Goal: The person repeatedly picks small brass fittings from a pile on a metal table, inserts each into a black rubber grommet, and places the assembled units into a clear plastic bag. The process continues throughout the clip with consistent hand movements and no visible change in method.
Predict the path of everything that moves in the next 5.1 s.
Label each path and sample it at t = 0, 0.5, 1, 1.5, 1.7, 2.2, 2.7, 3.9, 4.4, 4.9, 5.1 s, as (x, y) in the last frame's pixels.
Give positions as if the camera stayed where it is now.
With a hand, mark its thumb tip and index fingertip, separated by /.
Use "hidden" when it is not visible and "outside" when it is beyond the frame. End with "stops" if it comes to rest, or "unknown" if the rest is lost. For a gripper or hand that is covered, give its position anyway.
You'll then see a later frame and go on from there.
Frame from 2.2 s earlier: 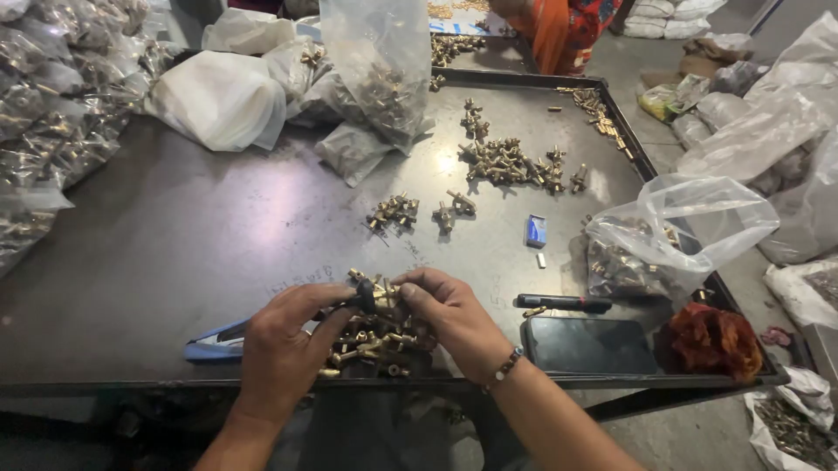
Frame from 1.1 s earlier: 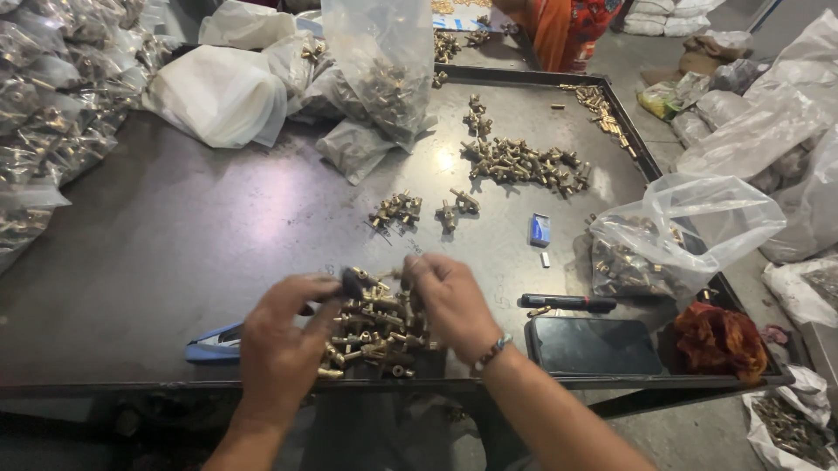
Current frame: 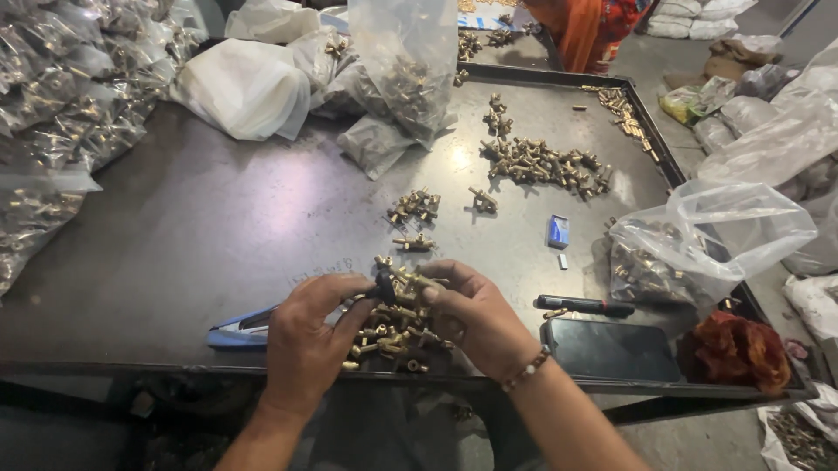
black round knob: (384, 287) (382, 283) (392, 299) (390, 288) (407, 291) (386, 269) (390, 268) (392, 284) (394, 281) (358, 253) (366, 257)
brass valve fitting: (483, 200) (483, 200) (483, 200) (483, 200) (483, 200) (488, 197) (446, 247) (410, 281) (413, 280) (404, 268) hidden
left hand: (372, 300)/(366, 284) (369, 299)/(364, 278) (379, 312)/(376, 289) (373, 302)/(379, 286) (384, 310)/(390, 286) (375, 288)/(368, 267) (378, 286)/(369, 266) (378, 287)/(384, 274) (381, 294)/(383, 268) (353, 267)/(338, 254) (359, 272)/(348, 257)
right hand: (431, 288)/(420, 276) (430, 280)/(418, 285) (419, 297)/(407, 291) (420, 291)/(422, 289) (426, 280)/(422, 303) (472, 203)/(487, 188) (443, 254)/(447, 243) (418, 295)/(411, 275) (419, 289)/(418, 273) (425, 260)/(416, 249) (424, 246)/(427, 216)

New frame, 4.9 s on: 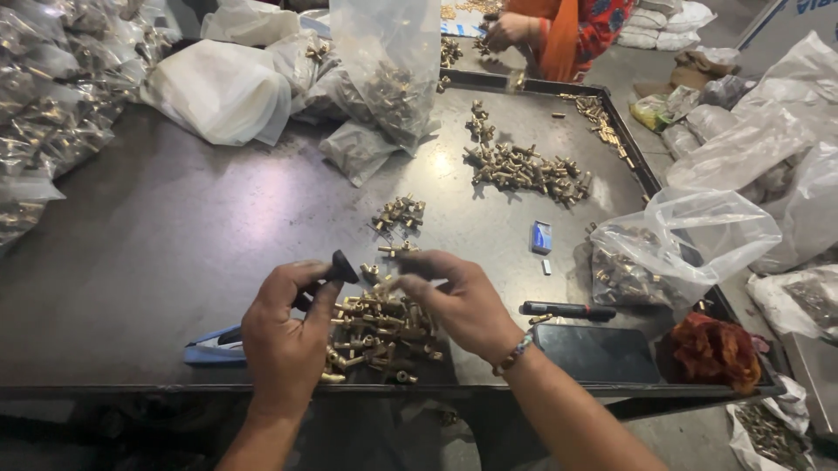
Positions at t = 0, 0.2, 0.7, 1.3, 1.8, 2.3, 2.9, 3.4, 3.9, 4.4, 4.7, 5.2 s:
black round knob: (342, 268) (350, 272) (359, 274) (376, 286) (385, 296) (381, 297) (388, 293) (352, 269) (359, 279) (371, 279) (369, 278) (367, 294)
brass valve fitting: (397, 249) (397, 249) (405, 257) (397, 288) (401, 294) (403, 291) (405, 293) hidden hidden hidden hidden hidden
brass valve fitting: hidden hidden hidden hidden hidden hidden hidden hidden (412, 233) (389, 277) (387, 277) (389, 287)
left hand: (336, 282)/(321, 269) (343, 288)/(331, 273) (347, 291)/(337, 271) (359, 301)/(357, 278) (366, 309)/(368, 287) (368, 303)/(366, 287) (370, 308)/(370, 287) (339, 279)/(328, 265) (349, 288)/(342, 272) (355, 291)/(351, 269) (356, 291)/(353, 267) (351, 294)/(357, 290)
right hand: (411, 273)/(401, 261) (409, 258)/(411, 227) (423, 258)/(412, 241) (413, 284)/(399, 286) (406, 284)/(404, 303) (407, 294)/(398, 294) (408, 285)/(411, 308) (410, 248)/(412, 227) (420, 241)/(424, 225) (408, 275)/(396, 276) (407, 269)/(395, 274) (394, 292)/(388, 282)

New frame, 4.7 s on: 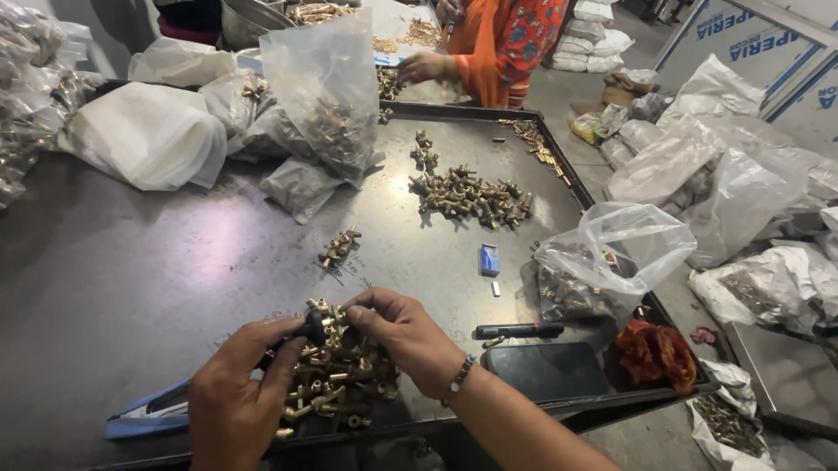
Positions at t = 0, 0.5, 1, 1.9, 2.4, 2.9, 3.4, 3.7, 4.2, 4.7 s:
black round knob: (313, 326) (315, 340) (315, 327) (311, 329) (314, 327) (324, 332) (323, 340) (329, 337) (327, 333) (318, 325)
brass valve fitting: (334, 321) (335, 332) (355, 311) hidden hidden hidden hidden hidden hidden hidden
brass valve fitting: hidden hidden hidden (357, 269) (358, 291) (348, 324) (347, 339) (351, 334) (350, 328) (343, 315)
left hand: (300, 341)/(295, 316) (297, 343)/(305, 337) (305, 351)/(295, 333) (302, 347)/(290, 330) (304, 347)/(294, 328) (313, 352)/(305, 330) (309, 348)/(314, 335) (318, 356)/(319, 327) (315, 357)/(309, 337) (306, 342)/(297, 327)
right hand: (355, 310)/(343, 316) (340, 337)/(335, 327) (371, 296)/(369, 323) (368, 275)/(359, 261) (356, 288)/(360, 288) (370, 314)/(361, 311) (363, 353)/(357, 337) (361, 346)/(359, 333) (362, 321)/(356, 322) (354, 305)/(346, 306)

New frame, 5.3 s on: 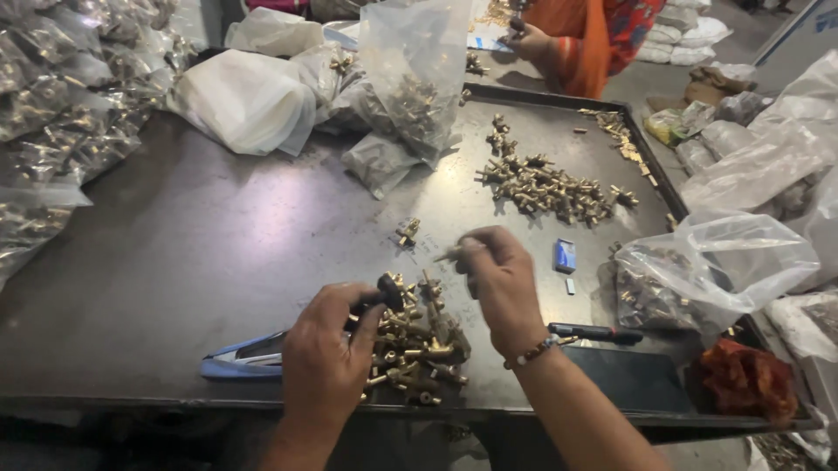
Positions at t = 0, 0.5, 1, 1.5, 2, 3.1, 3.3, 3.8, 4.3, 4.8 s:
black round knob: (389, 292) (383, 295) (389, 297) (409, 312) (398, 318) (376, 290) (366, 289) (366, 295) (379, 294) (392, 292)
brass valve fitting: (407, 233) (408, 241) (413, 296) (423, 307) (416, 318) hidden hidden hidden hidden hidden
heap of brass fittings: (412, 348) (412, 348) (412, 348) (412, 348) (412, 348) (401, 344) (378, 344) (261, 311) stops
bunch of brass fittings: (540, 187) (540, 187) (540, 187) (540, 187) (540, 187) (540, 187) (540, 187) (540, 187) (530, 195) (486, 254)
blue stapler: (244, 358) (244, 358) (244, 358) (244, 358) (244, 358) (244, 358) (234, 367) (163, 341) hidden hidden
left hand: (378, 309)/(366, 293) (373, 309)/(361, 297) (380, 316)/(368, 299) (397, 327)/(395, 307) (386, 322)/(390, 303) (369, 309)/(351, 296) (359, 308)/(343, 295) (362, 314)/(344, 302) unknown
right hand: (469, 244)/(462, 247) (417, 242)/(413, 229) (437, 296)/(427, 291) (434, 300)/(424, 309) (424, 330)/(421, 311) (433, 395)/(440, 272) (395, 398)/(392, 275) (381, 277)/(394, 208) (495, 188)/(507, 168) (485, 289)/(492, 237)

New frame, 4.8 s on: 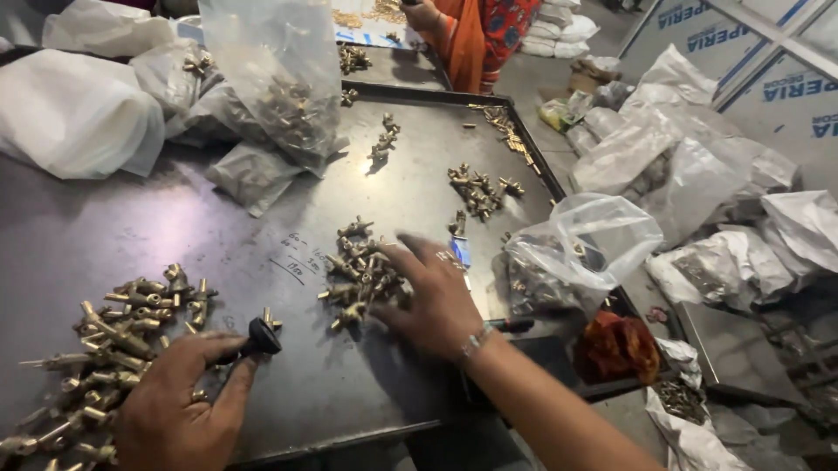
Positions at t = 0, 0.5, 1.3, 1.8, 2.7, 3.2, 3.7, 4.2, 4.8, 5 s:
black round knob: (262, 336) (259, 351) (294, 383) (329, 387) (326, 384) (306, 364) (291, 358) (328, 368) (318, 364) (323, 371)
black marker pen: (508, 324) (510, 342) (543, 336) stops
black smartphone: (534, 364) (576, 368) (580, 375) stops
brass valve fitting: hidden (348, 349) (354, 352) (356, 371) (352, 391) (394, 325) hidden hidden hidden hidden
brass valve fitting: hidden (332, 321) (332, 321) (332, 321) (332, 321) (332, 321) (326, 327) (361, 355) (360, 355) (353, 368)
left hand: (253, 362)/(240, 339) (241, 378)/(225, 355) (273, 403)/(264, 383) (313, 405)/(308, 387) (309, 388)/(312, 384) (298, 385)/(287, 368) (281, 374)/(270, 359) (315, 386)/(308, 364) (308, 384)/(306, 362) (310, 391)/(308, 368)
right hand: (374, 308)/(374, 253) (509, 358)/(500, 327) (350, 374)/(364, 360) (370, 379)/(360, 363) (362, 398)/(356, 381) (389, 337)/(379, 336) (333, 323)/(340, 313) (375, 360)/(369, 342) (371, 369)/(368, 354) (370, 373)/(366, 359)

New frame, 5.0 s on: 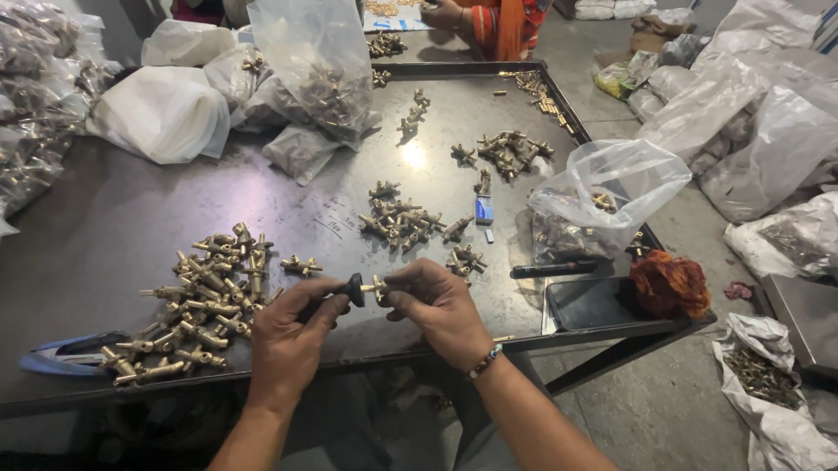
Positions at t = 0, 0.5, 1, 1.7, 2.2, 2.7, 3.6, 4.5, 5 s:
black round knob: (355, 289) (352, 299) (363, 292) (340, 277) (321, 270) (340, 279) (363, 295) (363, 306) (360, 301)
brass valve fitting: (380, 289) (372, 296) (390, 286) (421, 263) hidden hidden hidden hidden hidden
brass valve fitting: (456, 229) (456, 229) (456, 229) (456, 229) (452, 227) (448, 224) (391, 291) stops
left hand: (345, 304)/(343, 286) (339, 297)/(346, 290) (351, 307)/(343, 291) (334, 291)/(321, 284) (319, 286)/(305, 274) (334, 298)/(321, 284) (352, 308)/(346, 293) (352, 312)/(351, 299) (349, 318)/(341, 302)
right hand: (393, 294)/(391, 282) (380, 308)/(380, 291) (397, 280)/(393, 274) (435, 263)/(406, 261) (414, 254)/(412, 238) (437, 239)/(447, 233) (398, 294)/(391, 288) (391, 308)/(386, 301) (395, 292)/(396, 311)

